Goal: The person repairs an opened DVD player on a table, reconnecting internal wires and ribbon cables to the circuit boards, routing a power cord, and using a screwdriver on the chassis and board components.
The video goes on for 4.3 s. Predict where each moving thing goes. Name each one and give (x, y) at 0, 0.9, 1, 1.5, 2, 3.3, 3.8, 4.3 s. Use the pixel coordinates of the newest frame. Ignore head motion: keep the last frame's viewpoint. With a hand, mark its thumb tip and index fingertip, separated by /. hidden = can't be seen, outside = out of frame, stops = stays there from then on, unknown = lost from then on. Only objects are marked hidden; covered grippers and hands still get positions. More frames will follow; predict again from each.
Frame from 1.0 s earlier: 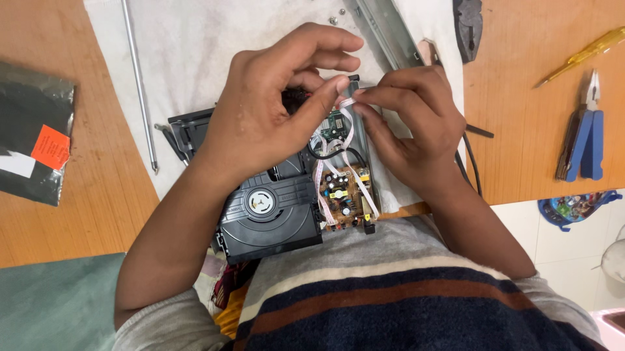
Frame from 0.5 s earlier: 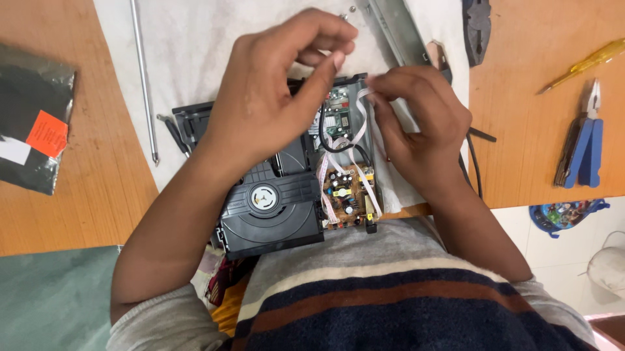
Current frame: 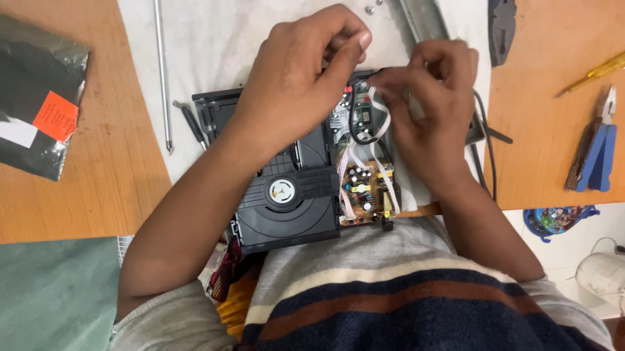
left hand: (363, 39)/(359, 41) (347, 19)/(351, 31) (348, 20)/(352, 31) (351, 18)/(348, 33) (355, 22)/(348, 44) (353, 30)/(346, 44) stops
right hand: (383, 88)/(378, 82) (381, 91)/(379, 83) (381, 92)/(379, 84) (378, 92)/(381, 90) (374, 96)/(372, 82) (395, 119)/(371, 89) (397, 121)/(368, 91) (403, 120)/(374, 91)

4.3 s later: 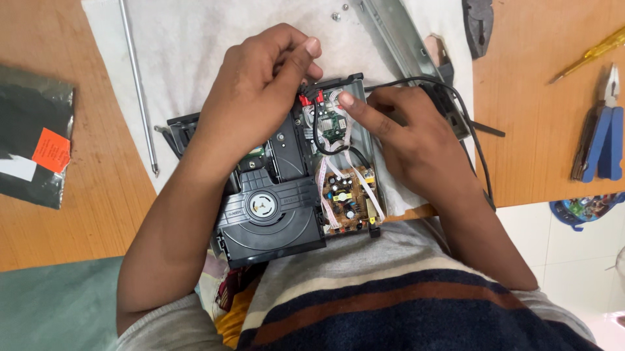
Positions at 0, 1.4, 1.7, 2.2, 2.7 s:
black power cord: (315, 119) (322, 121) (325, 118) (326, 116) (331, 112)
left hand: (313, 47)/(311, 59) (299, 132)/(310, 111) (309, 124)/(302, 117) (313, 124)/(305, 115) (317, 123)/(313, 108)
right hand: (382, 123)/(342, 100) (376, 121)/(346, 114) (380, 120)/(352, 106) (374, 137)/(363, 139) (368, 135)/(352, 146)

